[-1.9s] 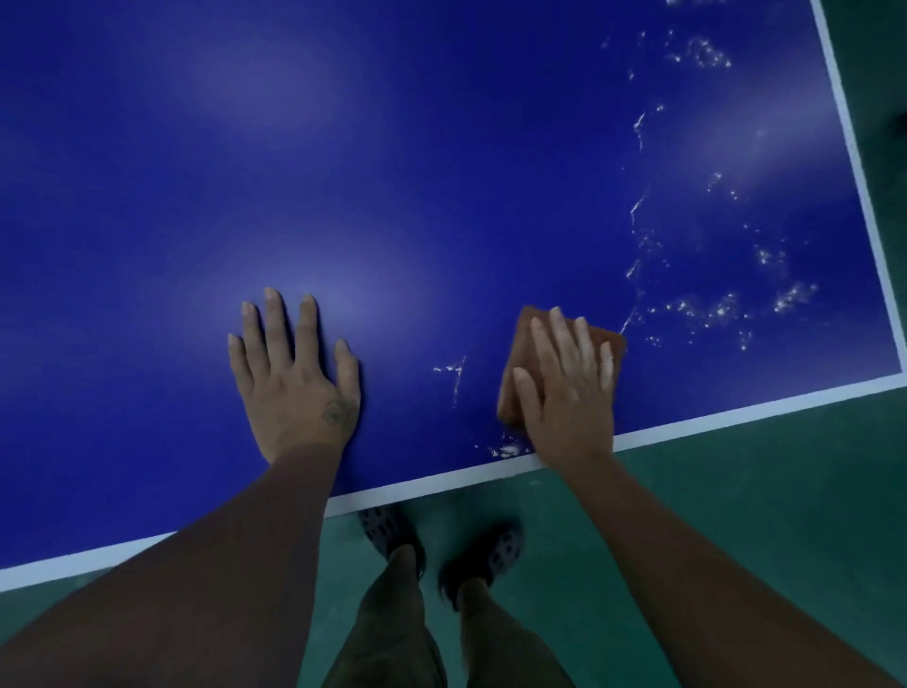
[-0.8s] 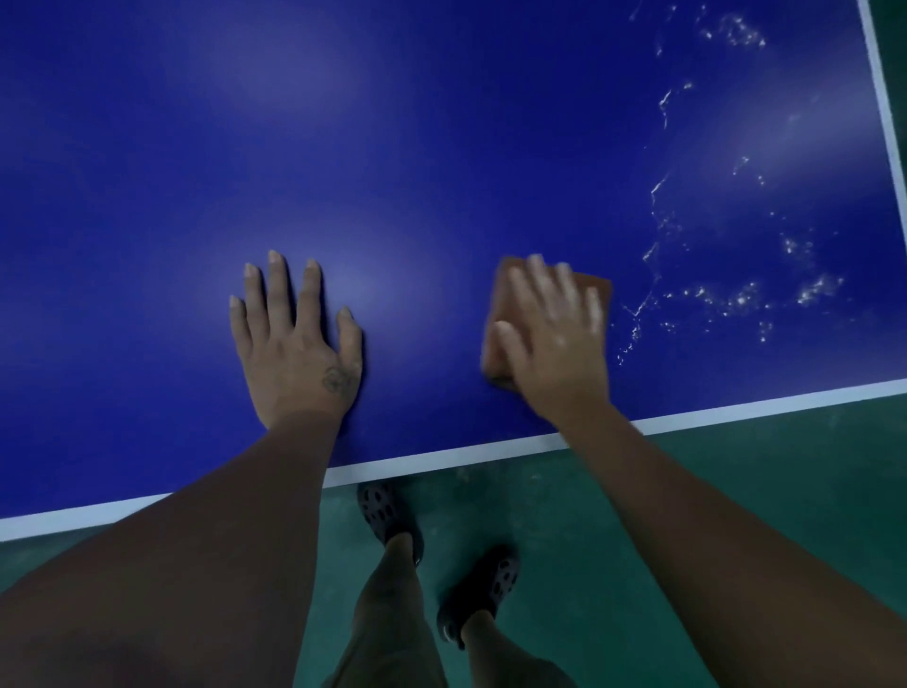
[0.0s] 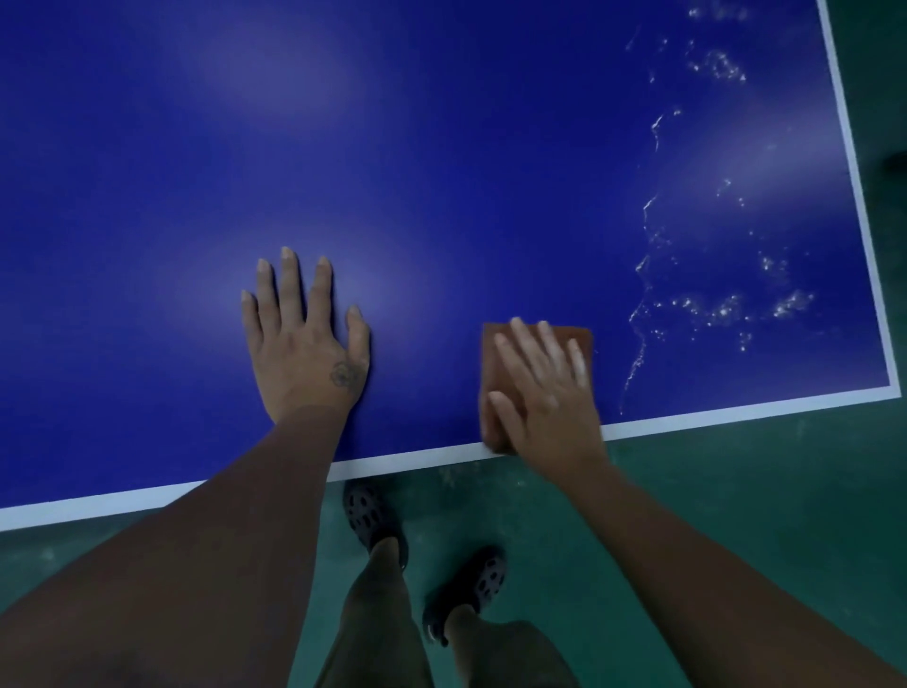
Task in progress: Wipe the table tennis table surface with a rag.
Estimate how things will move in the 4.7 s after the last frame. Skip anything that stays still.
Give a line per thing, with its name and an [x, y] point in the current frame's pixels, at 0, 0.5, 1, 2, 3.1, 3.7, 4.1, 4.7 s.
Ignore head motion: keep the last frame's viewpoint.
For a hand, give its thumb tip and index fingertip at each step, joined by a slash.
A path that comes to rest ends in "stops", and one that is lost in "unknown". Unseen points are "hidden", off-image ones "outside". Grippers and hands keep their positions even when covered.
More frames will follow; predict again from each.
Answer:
folded brown rag: [537, 389] [552, 390] [719, 382] [681, 326] [702, 267] [651, 223] [681, 208] [715, 149]
left hand: [347, 305]/[309, 256] [353, 314]/[320, 281] [530, 307]/[489, 268] [526, 304]/[488, 268] [519, 303]/[485, 266] [513, 308]/[479, 271] [577, 145]/[543, 115] [564, 113]/[526, 82]
right hand: [498, 384]/[507, 332] [515, 382]/[529, 330] [690, 372]/[702, 333] [649, 314]/[661, 274] [669, 264]/[675, 221] [617, 218]/[621, 175] [647, 204]/[655, 161] [681, 143]/[692, 103]

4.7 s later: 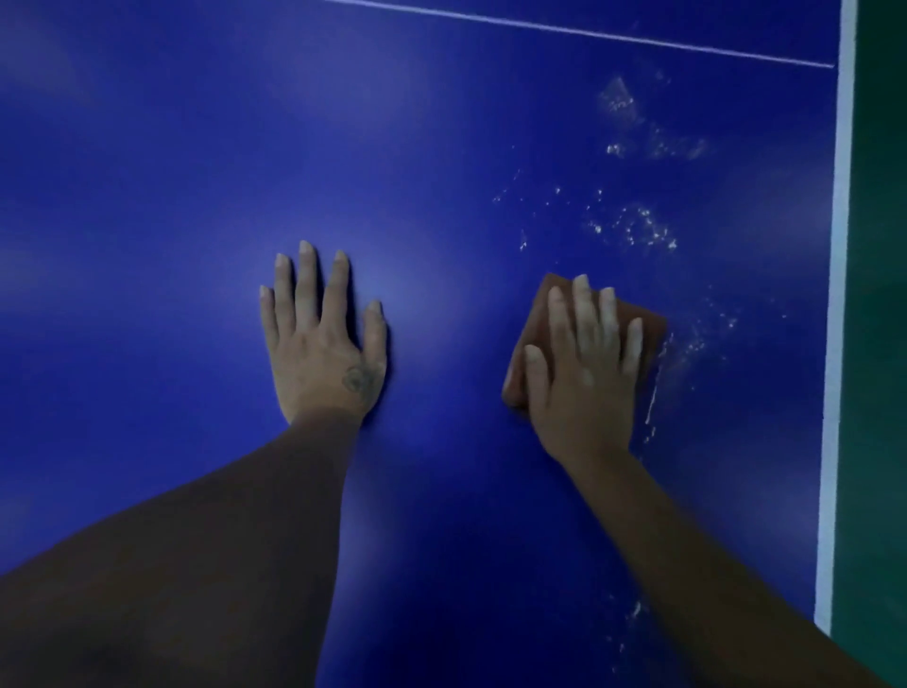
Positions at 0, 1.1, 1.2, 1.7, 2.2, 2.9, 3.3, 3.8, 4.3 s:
folded brown rag: [584, 357] [535, 190] [595, 191] [500, 116] [616, 120] [635, 177] [745, 216] [640, 283] [598, 322]
left hand: [366, 299]/[326, 252] [356, 298]/[324, 250] [357, 299]/[325, 251] [357, 299]/[324, 250] [356, 299]/[324, 252] [358, 300]/[326, 252] [357, 299]/[325, 253] [369, 323]/[337, 274] [422, 398]/[382, 351]
right hand: [539, 342]/[568, 288] [491, 179]/[504, 125] [551, 174]/[574, 124] [452, 107]/[463, 54] [572, 94]/[608, 47] [590, 153]/[626, 107] [703, 188]/[738, 148] [596, 271]/[609, 216] [553, 308]/[575, 255]

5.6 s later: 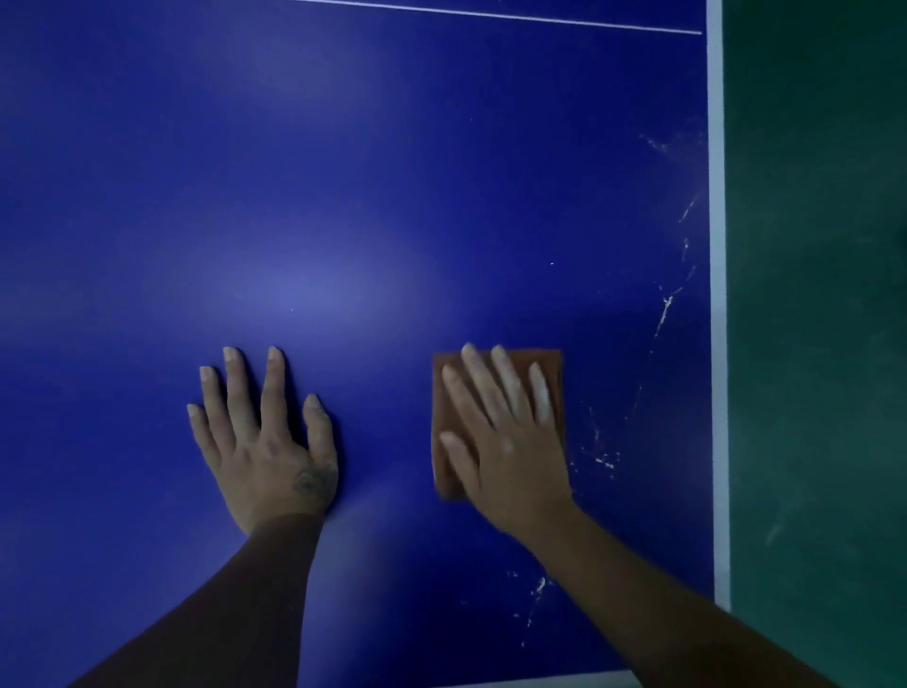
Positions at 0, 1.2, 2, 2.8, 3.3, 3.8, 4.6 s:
folded brown rag: [499, 423] [589, 417] [505, 463] [576, 564] [549, 543] [559, 646] [658, 613]
left hand: [299, 396]/[258, 353] [306, 403]/[262, 354] [346, 532]/[309, 475] [347, 537]/[312, 479] [346, 533]/[304, 478] [340, 532]/[301, 480] [337, 532]/[300, 482]
right hand: [450, 425]/[460, 363] [548, 394]/[589, 349] [460, 453]/[492, 397] [535, 553]/[562, 494] [506, 530]/[540, 473] [517, 633]/[534, 575] [621, 586]/[668, 545]

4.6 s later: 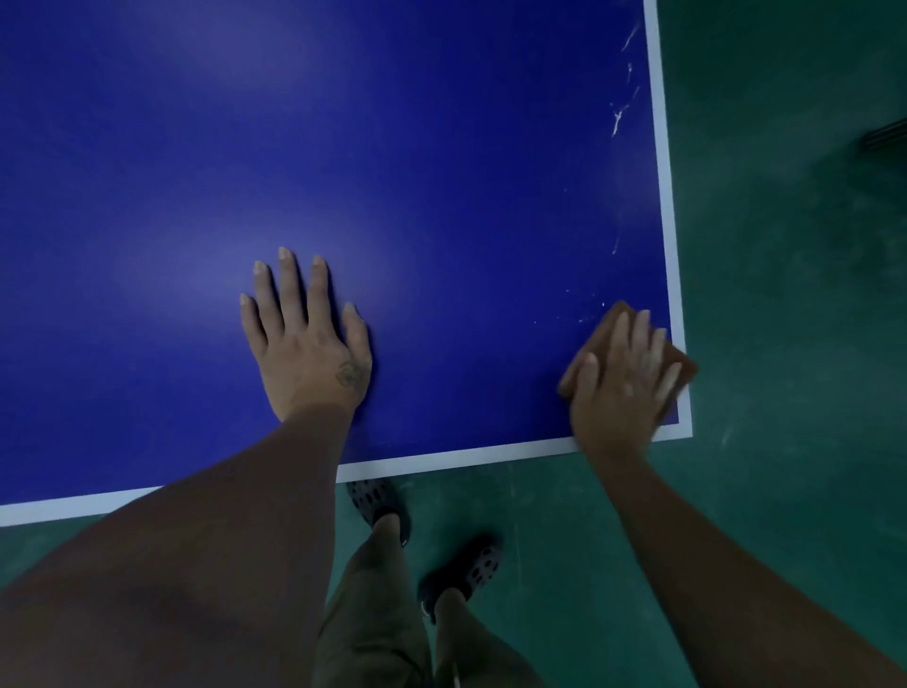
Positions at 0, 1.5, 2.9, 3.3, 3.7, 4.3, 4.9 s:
folded brown rag: [628, 372] [569, 367] [607, 335] [646, 255] [645, 376] [609, 349] [629, 375]
left hand: [341, 304]/[303, 259] [359, 315]/[324, 277] [481, 319]/[442, 283] stops
right hand: [596, 354]/[632, 317] [531, 354]/[550, 307] [569, 334]/[572, 282] [611, 255]/[615, 206] [613, 397]/[594, 353] [579, 377]/[554, 331] [600, 407]/[574, 360]

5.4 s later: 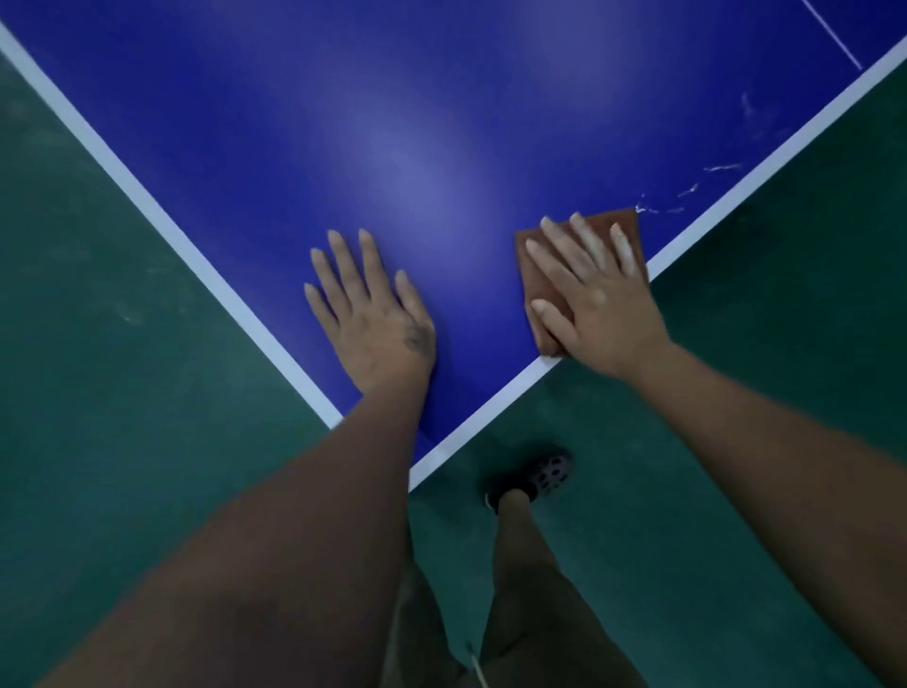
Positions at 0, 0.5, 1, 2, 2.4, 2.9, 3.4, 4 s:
folded brown rag: [582, 281] [542, 263] [637, 209] [584, 225] [698, 162] [750, 113] [770, 109] [793, 55]
left hand: [395, 273]/[353, 233] [418, 280]/[368, 248] [417, 280]/[365, 248] [418, 278]/[365, 246] [418, 277]/[367, 243] [443, 246]/[389, 229] [679, 104]/[626, 81] [677, 112]/[631, 79]
right hand: [540, 295]/[541, 236] [495, 283]/[487, 223] [583, 218]/[590, 156] [551, 255]/[528, 192] [647, 179]/[650, 118] [705, 123]/[706, 66] [721, 132]/[714, 77] [754, 83]/[735, 31]

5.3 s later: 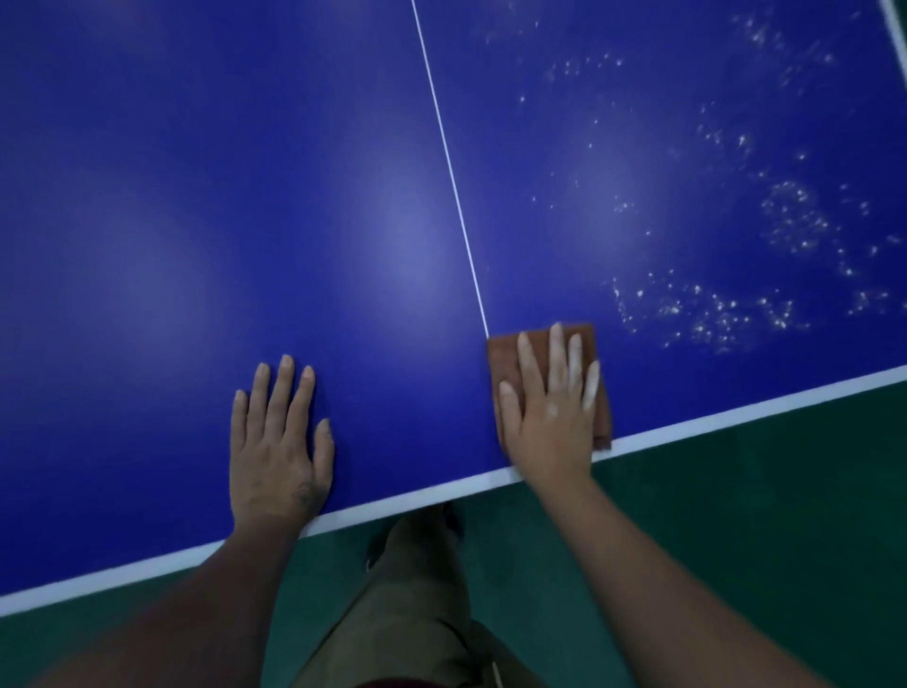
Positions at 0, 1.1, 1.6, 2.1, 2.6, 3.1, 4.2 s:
folded brown rag: [548, 392] [593, 371] [568, 265] [637, 304] [639, 356] [700, 294] [743, 300]
left hand: [319, 419]/[295, 368] [437, 341]/[419, 292] [437, 342]/[420, 292] [438, 342]/[420, 293] [445, 342]/[419, 292] [520, 324]/[473, 276] [533, 322]/[484, 288]
right hand: [511, 378]/[535, 332] [560, 352]/[588, 320] [534, 251]/[563, 211] [605, 279]/[640, 252] [607, 340]/[638, 306] [671, 267]/[706, 241] [712, 285]/[741, 249]

